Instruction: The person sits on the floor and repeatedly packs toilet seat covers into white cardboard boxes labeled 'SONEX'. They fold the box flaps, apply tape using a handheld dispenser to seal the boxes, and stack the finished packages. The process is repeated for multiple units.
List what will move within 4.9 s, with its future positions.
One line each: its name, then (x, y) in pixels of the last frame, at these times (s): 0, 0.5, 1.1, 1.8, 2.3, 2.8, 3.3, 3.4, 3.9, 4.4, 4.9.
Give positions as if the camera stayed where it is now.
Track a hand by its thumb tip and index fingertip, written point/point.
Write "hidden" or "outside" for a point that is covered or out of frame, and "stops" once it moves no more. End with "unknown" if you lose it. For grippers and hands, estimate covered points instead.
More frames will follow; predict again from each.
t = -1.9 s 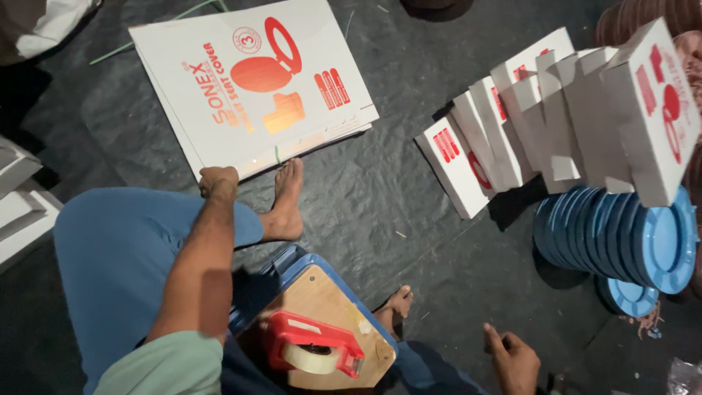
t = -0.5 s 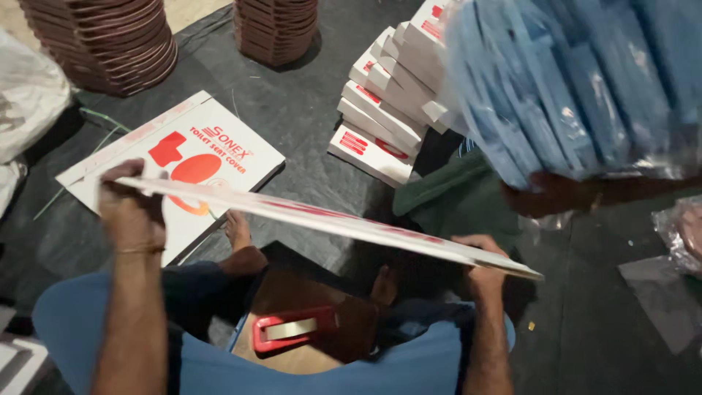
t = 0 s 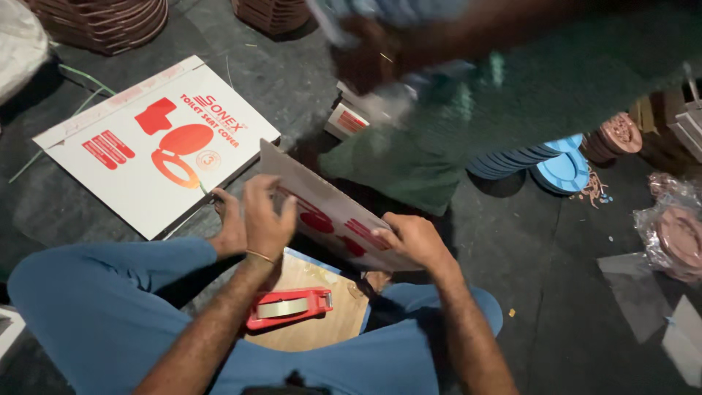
white SONEX cardboard box: (329, 219) (327, 211) (308, 236) (320, 221) (323, 214) (325, 216) (329, 222) (340, 218) (313, 200) stops
left hand: (291, 198)/(276, 177) (347, 228)/(357, 201) (348, 263)/(356, 259) (276, 183)/(261, 157) (266, 168)/(253, 153) (256, 172)/(254, 147) (272, 180)/(278, 160) (304, 205)/(317, 176) (358, 207)/(376, 184) (365, 203)/(376, 173) (365, 208)/(380, 177)
right hand: (379, 231)/(389, 228) (391, 201)/(391, 204) (358, 225)/(365, 221) (380, 193)/(392, 187) (417, 224)/(421, 220) (406, 220)/(423, 212) (456, 223)/(424, 234) (455, 223)/(423, 234) (352, 243)/(354, 241) (324, 318)/(334, 315) (339, 260)/(341, 259)

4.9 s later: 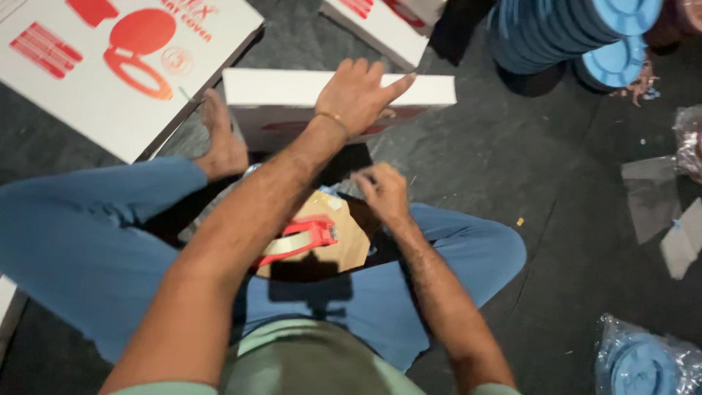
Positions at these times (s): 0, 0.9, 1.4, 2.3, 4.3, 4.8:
white SONEX cardboard box: (329, 104) (346, 113) (350, 117) (351, 114) hidden hidden
left hand: (392, 115)/(416, 76) (359, 134)/(377, 71) (328, 134)/(333, 92) (331, 136)/(327, 96) outside unknown
right hand: (359, 176)/(360, 175) (357, 159)/(364, 161) (327, 238)/(328, 230) (353, 195)/(361, 191) (354, 177)/(362, 156) (380, 214)/(380, 201)

